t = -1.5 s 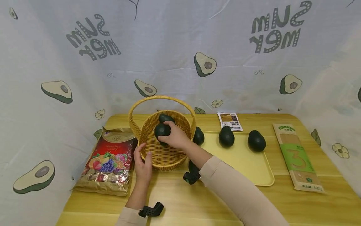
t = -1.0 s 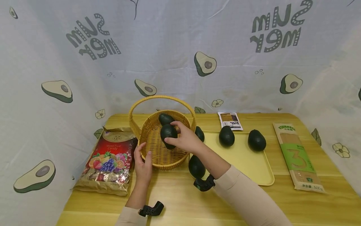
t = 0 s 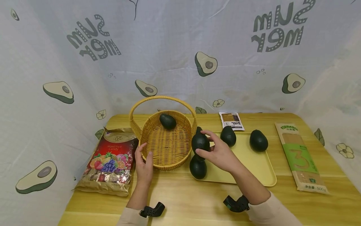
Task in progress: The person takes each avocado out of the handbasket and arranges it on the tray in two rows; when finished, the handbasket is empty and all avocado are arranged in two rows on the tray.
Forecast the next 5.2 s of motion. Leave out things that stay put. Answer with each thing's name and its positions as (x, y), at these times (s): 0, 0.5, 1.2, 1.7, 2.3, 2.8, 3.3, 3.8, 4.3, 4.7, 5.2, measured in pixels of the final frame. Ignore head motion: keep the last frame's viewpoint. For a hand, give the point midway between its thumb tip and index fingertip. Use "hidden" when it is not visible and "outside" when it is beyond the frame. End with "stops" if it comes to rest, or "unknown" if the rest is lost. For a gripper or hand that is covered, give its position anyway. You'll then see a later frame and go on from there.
dark green avocado: (200, 145) (223, 151) (232, 167) (232, 168) (231, 167) stops
right hand: (205, 141) (227, 145) (236, 162) (236, 163) (235, 162) (237, 162) (236, 162) (237, 160) (222, 143) (189, 132) (171, 121)

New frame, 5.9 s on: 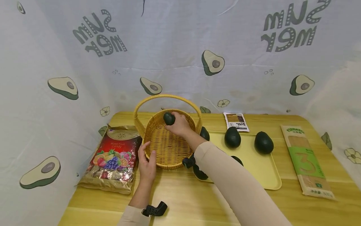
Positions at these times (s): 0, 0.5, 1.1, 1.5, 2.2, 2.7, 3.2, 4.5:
dark green avocado: (169, 119) (169, 119) (166, 121) (164, 122) (163, 121) (165, 124) (174, 130) (231, 145)
right hand: (174, 120) (175, 121) (172, 121) (171, 121) (169, 122) (171, 125) (177, 129) (236, 139)

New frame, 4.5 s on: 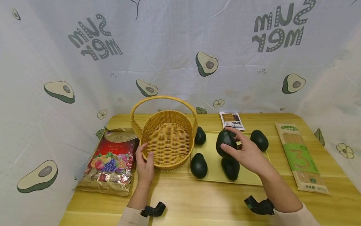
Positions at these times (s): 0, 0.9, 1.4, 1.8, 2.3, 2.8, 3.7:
dark green avocado: (226, 144) (259, 160) (269, 170) (270, 172) (265, 170) (260, 172) (265, 172)
right hand: (230, 137) (267, 152) (274, 161) (273, 165) (271, 164) (264, 166) (267, 165)

